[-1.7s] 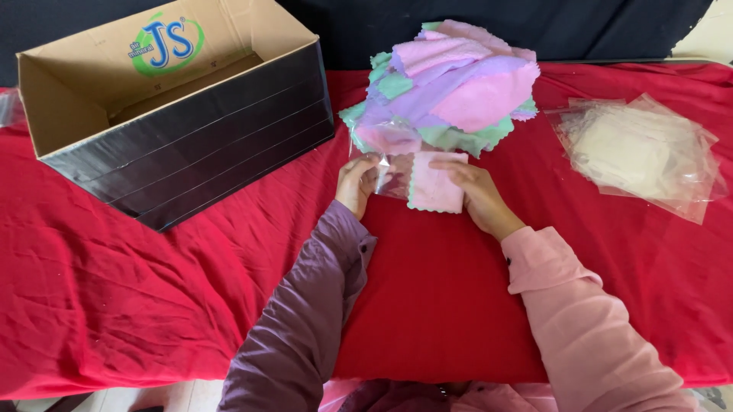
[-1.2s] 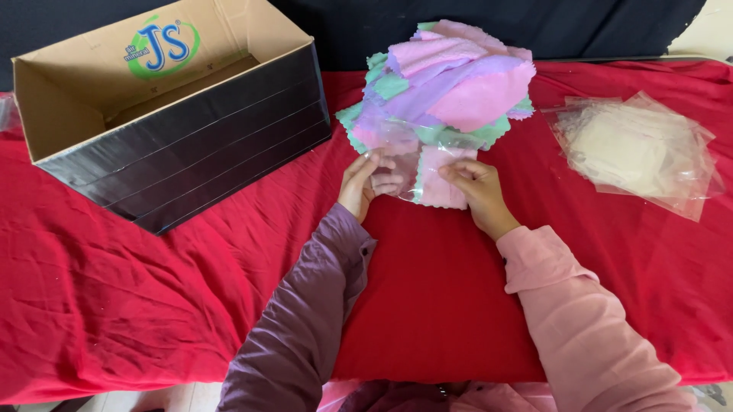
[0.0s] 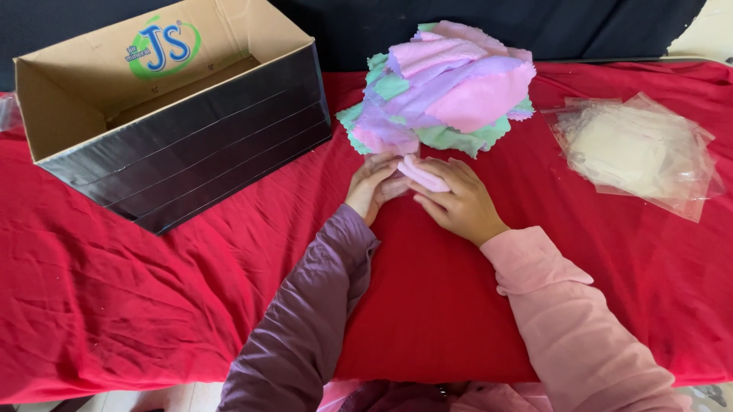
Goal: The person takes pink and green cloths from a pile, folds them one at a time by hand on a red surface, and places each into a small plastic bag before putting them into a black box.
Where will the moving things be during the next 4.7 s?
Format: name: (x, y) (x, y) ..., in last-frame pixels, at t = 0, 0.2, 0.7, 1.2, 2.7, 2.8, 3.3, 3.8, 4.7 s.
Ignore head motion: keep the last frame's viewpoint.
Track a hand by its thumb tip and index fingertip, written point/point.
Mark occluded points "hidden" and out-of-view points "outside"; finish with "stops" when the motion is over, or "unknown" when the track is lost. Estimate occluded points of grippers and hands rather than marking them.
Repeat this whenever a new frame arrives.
folded pink and green cloth: (424, 174) (445, 164) (492, 153) (447, 184) (436, 185) (438, 183) (448, 177) (451, 180) (469, 175)
small clear plastic bag: (401, 158) (396, 166) (368, 134) (373, 149) (390, 165) (391, 165) (400, 166) (401, 169) (441, 159)
left hand: (392, 164)/(394, 154) (388, 163)/(385, 159) (384, 160)/(375, 158) (375, 153)/(371, 157) (414, 175)/(408, 144) (414, 174)/(410, 145) (415, 177)/(412, 148) (420, 183)/(406, 155) unknown
right hand: (415, 193)/(414, 181) (440, 170)/(437, 154) (492, 147)/(501, 141) (449, 176)/(445, 164) (432, 171)/(436, 170) (434, 169)/(439, 167) (441, 162)/(455, 159) (444, 162)/(458, 159) (478, 165)/(478, 157)

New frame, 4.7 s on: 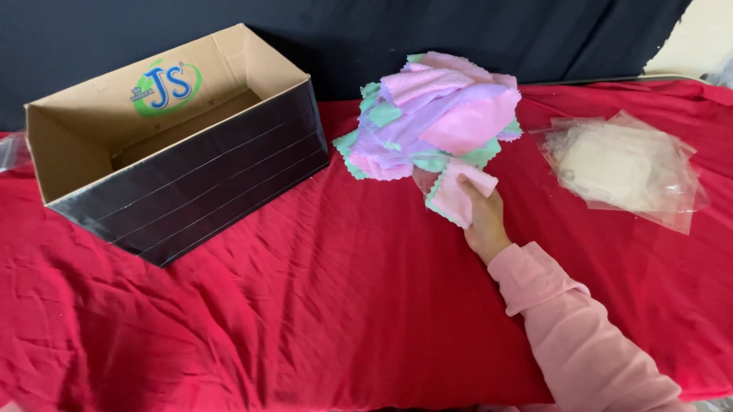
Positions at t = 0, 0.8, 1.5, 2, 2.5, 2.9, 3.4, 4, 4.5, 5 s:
folded pink and green cloth: (458, 192) (459, 188) (445, 190) (446, 187) (452, 180) (450, 184) (442, 195) (439, 195) (436, 203) (430, 198)
small clear plastic bag: (431, 179) (426, 175) (409, 177) (403, 174) (406, 179) (403, 181) (391, 175) (392, 176) (377, 184) (388, 183)
right hand: (466, 183)/(466, 175) (459, 174)/(468, 171) (433, 177)/(448, 171) (424, 192)/(471, 153) (431, 185)/(484, 143) (434, 181)/(471, 157) (444, 176)/(449, 177) (460, 167)/(442, 169) (437, 180)/(436, 183) (431, 190)/(441, 184)

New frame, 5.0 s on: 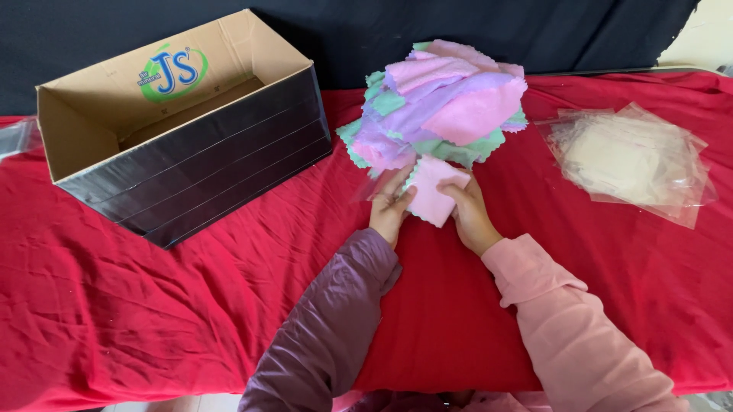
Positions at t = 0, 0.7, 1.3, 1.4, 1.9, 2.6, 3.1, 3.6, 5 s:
folded pink and green cloth: (434, 190) (428, 183) (426, 184) (427, 183) (429, 178) (424, 180) (416, 177) stops
small clear plastic bag: (392, 174) (374, 167) (379, 159) (381, 160) (376, 165) (377, 168) (371, 157) (378, 168) (394, 173)
right hand: (435, 181)/(444, 176) (444, 174)/(435, 179) (447, 172)/(434, 182) (450, 170)/(436, 180) (453, 166)/(437, 174) (452, 169)/(430, 179) (440, 179)/(428, 177) (447, 174)/(427, 179) (447, 177)/(423, 172)

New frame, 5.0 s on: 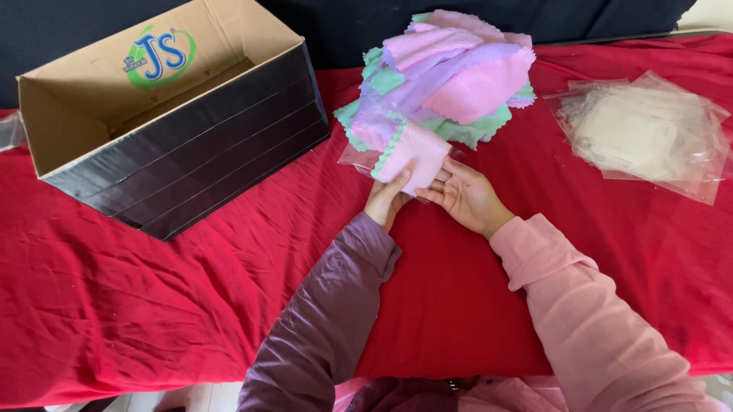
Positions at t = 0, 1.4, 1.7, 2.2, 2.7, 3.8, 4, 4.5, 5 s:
folded pink and green cloth: (411, 157) (412, 150) (410, 152) (410, 152) (413, 155) (415, 155) (418, 154) (374, 130) (424, 151)
small clear plastic bag: (393, 156) (416, 155) (413, 155) (412, 156) (417, 159) (424, 161) (427, 160) (392, 131) (427, 143)
left hand: (407, 171)/(402, 154) (360, 153)/(372, 137) (354, 153)/(364, 149) (387, 164)/(389, 149) (404, 171)/(403, 157) (429, 185)/(420, 164) (398, 160)/(401, 149) (359, 151)/(355, 143) (427, 183)/(414, 164)
right hand: (448, 158)/(423, 154) (448, 159)/(427, 149) (448, 159)/(428, 150) (444, 166)/(428, 149) (444, 169)/(427, 151) (446, 165)/(427, 154) (449, 164)/(430, 150) (481, 144)/(467, 139) (451, 153)/(436, 150)

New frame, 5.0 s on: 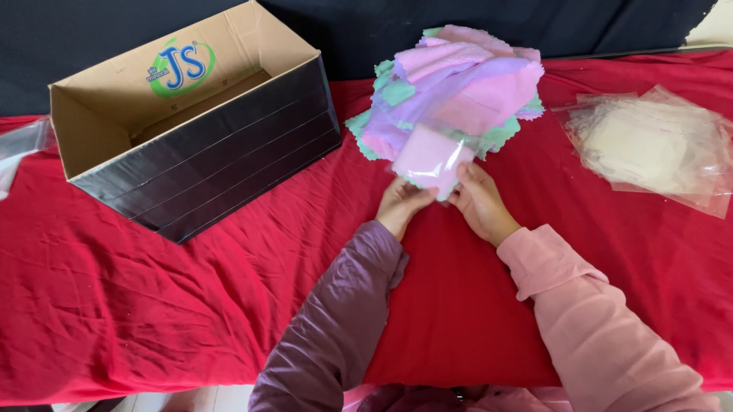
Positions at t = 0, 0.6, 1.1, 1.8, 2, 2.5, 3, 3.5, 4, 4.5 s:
folded pink and green cloth: (433, 161) (435, 181) (432, 185) (433, 183) (433, 183) (434, 184) (419, 170) (441, 166) (446, 156) (428, 143)
small clear plastic bag: (436, 153) (438, 162) (437, 163) (437, 164) (437, 164) (437, 166) (414, 152) (448, 149) (456, 140) (433, 128)
left hand: (436, 193)/(423, 174) (413, 171)/(410, 157) (407, 168)/(410, 162) (408, 168)/(410, 162) (409, 170)/(410, 164) (404, 168)/(410, 165) (404, 170)/(400, 163) (416, 184)/(421, 175) (415, 200)/(430, 187) (404, 154)/(398, 148)
right hand: (459, 163)/(445, 160) (462, 166)/(456, 167) (461, 164)/(448, 163) (464, 163)/(450, 168) (463, 163)/(450, 163) (466, 160)/(448, 159) (464, 166)/(468, 148) (454, 170)/(453, 160) (458, 165)/(457, 154) (463, 164)/(468, 150)

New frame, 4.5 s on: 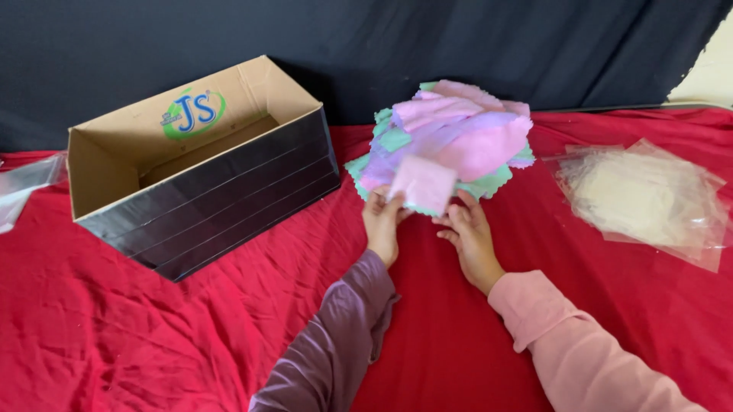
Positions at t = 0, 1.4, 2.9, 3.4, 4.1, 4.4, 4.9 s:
folded pink and green cloth: (421, 185) (286, 96) hidden hidden hidden hidden hidden
small clear plastic bag: (426, 172) (281, 96) hidden hidden hidden hidden hidden
bunch of pink and purple cloths: (456, 124) (456, 124) (462, 137) (655, 115) (443, 105) stops
lilac cloth with scalloped edges: hidden hidden (468, 211) (488, 223) (491, 231) (423, 235) (422, 261)
left hand: (398, 195)/(393, 189) (273, 119)/(265, 110) (444, 222)/(427, 205) (461, 227)/(453, 227) (419, 196)/(437, 162) (363, 200)/(375, 170) (351, 231)/(360, 216)
right hand: (454, 207)/(460, 193) (459, 212)/(445, 202) (473, 129)/(485, 102) (677, 99)/(724, 78) (488, 195)/(478, 153) (509, 241)/(516, 237) (468, 224)/(471, 221)

